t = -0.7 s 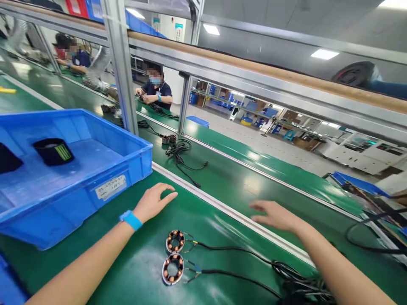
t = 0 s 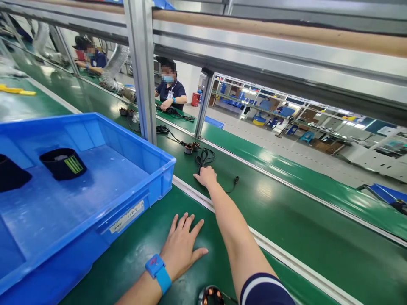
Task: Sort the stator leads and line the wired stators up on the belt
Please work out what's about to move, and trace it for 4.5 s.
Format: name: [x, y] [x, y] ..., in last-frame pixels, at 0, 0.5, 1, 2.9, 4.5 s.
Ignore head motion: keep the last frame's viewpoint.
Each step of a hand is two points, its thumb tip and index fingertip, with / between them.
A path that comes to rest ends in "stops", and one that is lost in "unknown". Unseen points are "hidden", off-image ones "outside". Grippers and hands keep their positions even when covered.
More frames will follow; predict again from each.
pair of stators with bundled black cables: [191, 148] [193, 153] [204, 160] [251, 264] [229, 261]
left hand: [206, 250]/[203, 222] [214, 256]/[205, 223] [212, 250]/[204, 222] [233, 293]/[226, 272] [219, 254]/[231, 264]
right hand: [195, 173]/[199, 173] [224, 186]/[225, 185] [258, 136]/[258, 134] [261, 266]/[254, 265] [243, 245]/[239, 248]

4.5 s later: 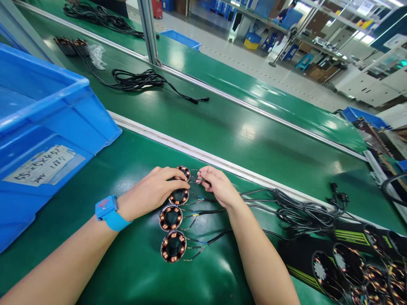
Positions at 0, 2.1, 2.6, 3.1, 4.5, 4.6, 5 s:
pair of stators with bundled black cables: [72, 47] hidden [124, 67] [157, 100] [183, 153] stops

